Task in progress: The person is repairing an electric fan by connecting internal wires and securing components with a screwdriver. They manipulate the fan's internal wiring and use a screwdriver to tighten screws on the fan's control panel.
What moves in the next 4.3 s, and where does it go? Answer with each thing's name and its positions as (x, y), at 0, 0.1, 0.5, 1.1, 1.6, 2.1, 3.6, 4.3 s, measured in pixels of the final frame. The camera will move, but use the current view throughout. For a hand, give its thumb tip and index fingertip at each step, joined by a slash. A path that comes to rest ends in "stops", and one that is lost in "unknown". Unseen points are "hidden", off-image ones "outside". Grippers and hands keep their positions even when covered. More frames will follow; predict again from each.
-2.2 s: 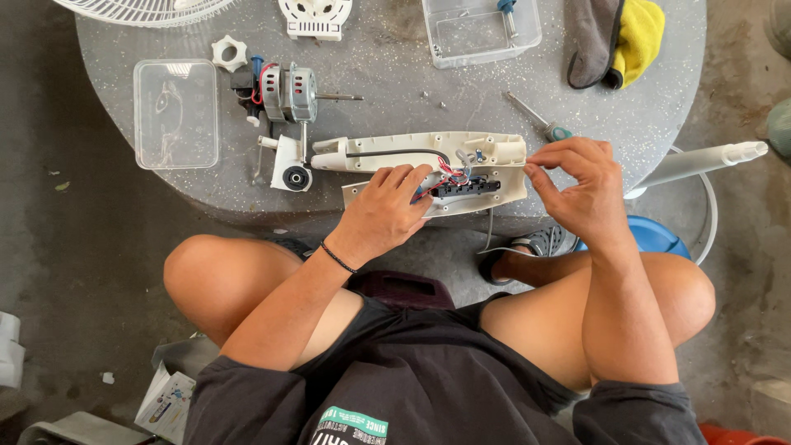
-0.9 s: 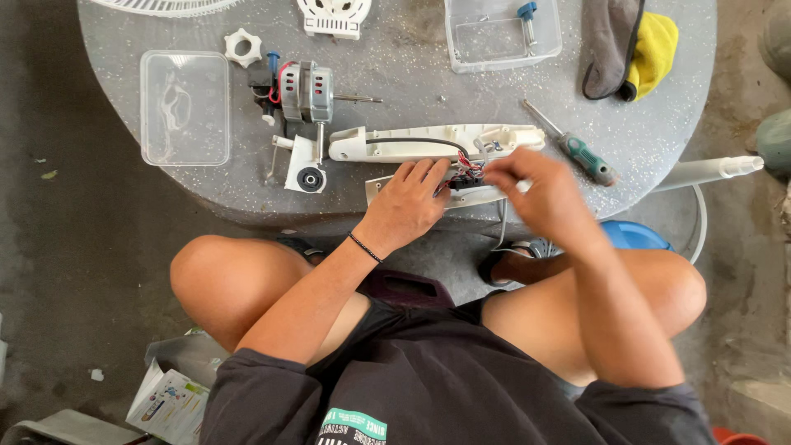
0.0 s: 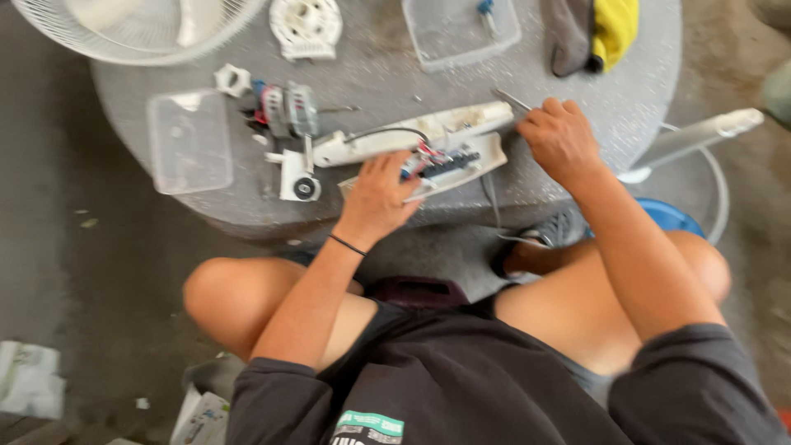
teal and grey screwdriver: (524, 108) (518, 105) (539, 123) (623, 94) (726, 110) (736, 113) (536, 283) (532, 325)
white control panel half with switches: (435, 173) (433, 173) (429, 171) (462, 150) stops
small metal screw: hidden hidden hidden hidden hidden hidden (468, 239) (452, 279)
left hand: (418, 203)/(415, 184) (418, 202)/(415, 184) (416, 204)/(412, 181) (506, 140)/(510, 129) (537, 83)/(541, 74) (550, 67)/(543, 73) (455, 231)/(458, 217) (441, 270)/(445, 259)
right hand: (532, 136)/(525, 135) (529, 134)/(524, 135) (540, 139)/(547, 117) (605, 121)/(623, 104) (678, 141)/(696, 125) (681, 147)/(698, 128) (551, 270)/(550, 241) (541, 296)/(535, 269)

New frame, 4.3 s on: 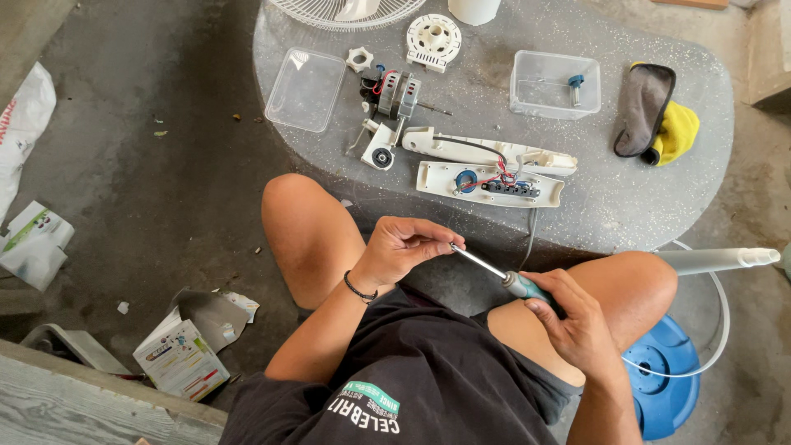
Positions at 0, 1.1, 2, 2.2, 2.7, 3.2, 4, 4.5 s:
teal and grey screwdriver: (514, 282) (510, 255) (590, 258) (584, 263) (550, 247) (540, 234) (513, 208) (511, 207)
small metal screw: (454, 246) (441, 219) (535, 200) (529, 207) (499, 199) (497, 189) (500, 174) (502, 172)
left hand: (444, 247)/(451, 238) (437, 226)/(437, 209) (467, 195)/(475, 179) (475, 196)/(479, 186) (484, 197)/(485, 184) (488, 197)/(487, 181) (489, 195)/(483, 183) (491, 188)/(489, 183)
right hand: (524, 301)/(525, 275) (549, 277)/(556, 261) (618, 290)/(621, 281) (610, 292)/(619, 282) (573, 277)/(587, 265) (553, 260)/(572, 250) (511, 228)/(527, 216) (504, 228)/(522, 213)

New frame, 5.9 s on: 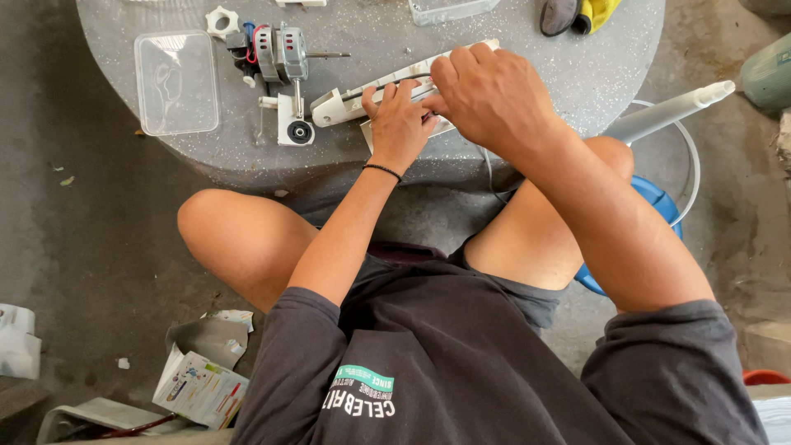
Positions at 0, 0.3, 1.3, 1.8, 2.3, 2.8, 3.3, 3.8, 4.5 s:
teal and grey screwdriver: hidden hidden (464, 84) (440, 71) (457, 66) (479, 46) (475, 54) (512, 49) (509, 50)
white control panel half with switches: (435, 126) (440, 126) (439, 122) (440, 122) (435, 129) (449, 140) stops
white housing half with black cable: (395, 84) (395, 84) (395, 84) (395, 84) (408, 87) (445, 87) stops
small metal screw: (408, 49) (408, 49) (408, 49) (408, 49) (408, 49) (408, 49) (426, 69) (409, 72) (408, 82)
left hand: (435, 121)/(428, 117) (436, 122)/(432, 116) (435, 130)/(430, 119) (435, 125)/(429, 119) (419, 140)/(416, 131) (403, 111)/(400, 104) (397, 91)/(397, 76) (409, 99)/(404, 40) (398, 90)/(406, 77)
right hand: (427, 102)/(451, 76) (442, 99)/(435, 77) (448, 97)/(468, 57) (428, 92)/(440, 57) (469, 50)/(486, 20) (492, 42)/(513, 12) (482, 55)/(504, 21) (563, 34)/(577, 9) (577, 25)/(576, 3)

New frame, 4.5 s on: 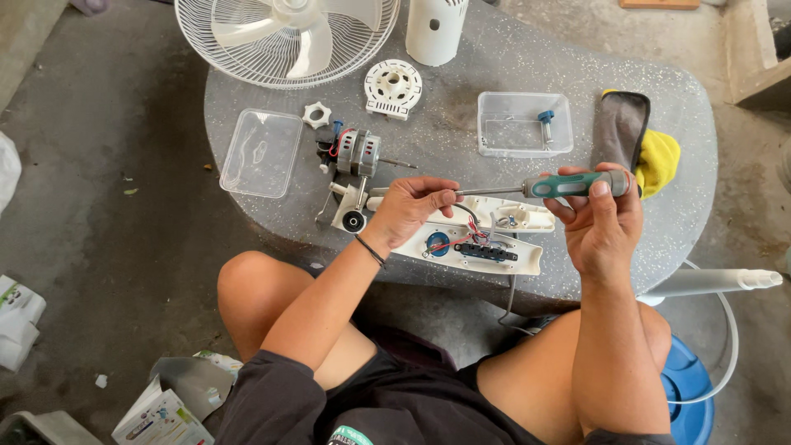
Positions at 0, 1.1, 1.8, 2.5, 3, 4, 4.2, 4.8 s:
teal and grey screwdriver: (544, 188) (537, 180) (537, 181) (538, 185) (531, 187) stops
small metal screw: (456, 193) (446, 176) (455, 179) (454, 186) (446, 187) (448, 188) (448, 187) (454, 186)
left hand: (446, 197)/(455, 189) (427, 178)/(433, 173) (432, 182)/(435, 170) (433, 190)/(436, 178) (429, 190)/(432, 182) (432, 194)/(433, 181) (431, 193)/(433, 181) (443, 195)/(444, 183)
right hand: (602, 182)/(603, 166) (589, 193)/(598, 165) (592, 193)/(602, 165) (591, 195)/(600, 168) (582, 200)/(594, 171) (576, 201)/(590, 176) (578, 200)/(589, 174) (583, 186)/(584, 171)

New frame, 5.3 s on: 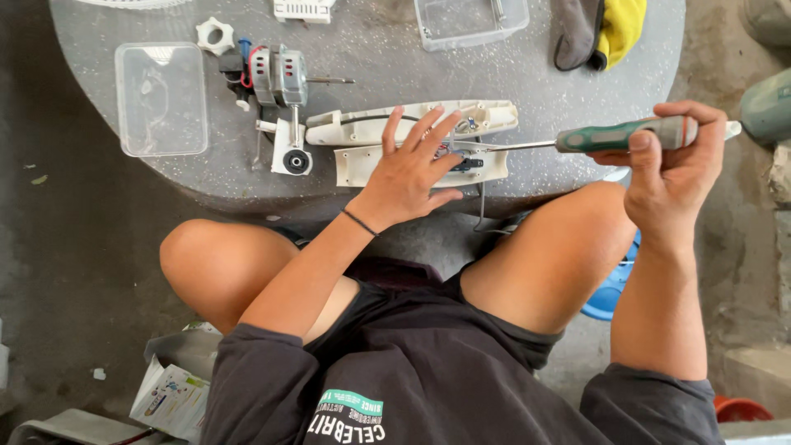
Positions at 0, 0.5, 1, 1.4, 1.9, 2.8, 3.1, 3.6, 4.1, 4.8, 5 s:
teal and grey screwdriver: (587, 140) (569, 158) (546, 151) (540, 149) (511, 144) (504, 145) (508, 144) (508, 141) (504, 143) (507, 140) (509, 138)
small metal screw: (436, 134) (491, 163) (483, 165) (482, 166) hidden hidden hidden hidden hidden hidden hidden
right hand: (641, 128)/(664, 116) (592, 154)/(620, 138) (555, 148)/(590, 125) (544, 146)/(578, 117) (525, 137)/(514, 102) (508, 131)/(516, 108) (502, 140)/(520, 113) (505, 139)/(518, 109) (509, 151)/(498, 128) (513, 149)/(510, 118) (504, 141)/(526, 109)

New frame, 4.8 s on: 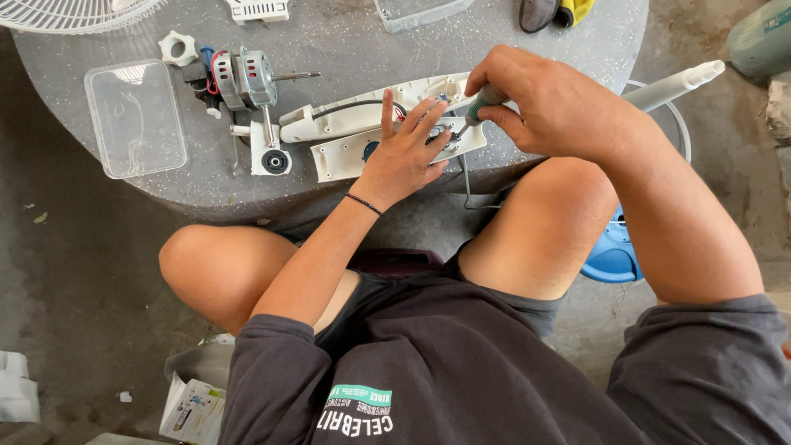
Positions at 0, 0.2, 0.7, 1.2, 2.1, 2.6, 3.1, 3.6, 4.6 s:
left hand: (443, 164)/(445, 136) (443, 165)/(445, 135) (443, 164)/(444, 135) (444, 163)/(448, 134) (399, 183)/(374, 119) (397, 169)/(379, 115) (397, 168)/(379, 135) (390, 182)/(355, 137) (377, 177)/(341, 131)
right hand: (487, 116)/(479, 84) (478, 109)/(496, 72) (479, 117)/(484, 82) (474, 96)/(515, 83) (488, 113)/(469, 86) (482, 106)/(460, 80) (485, 103)/(465, 75) stops

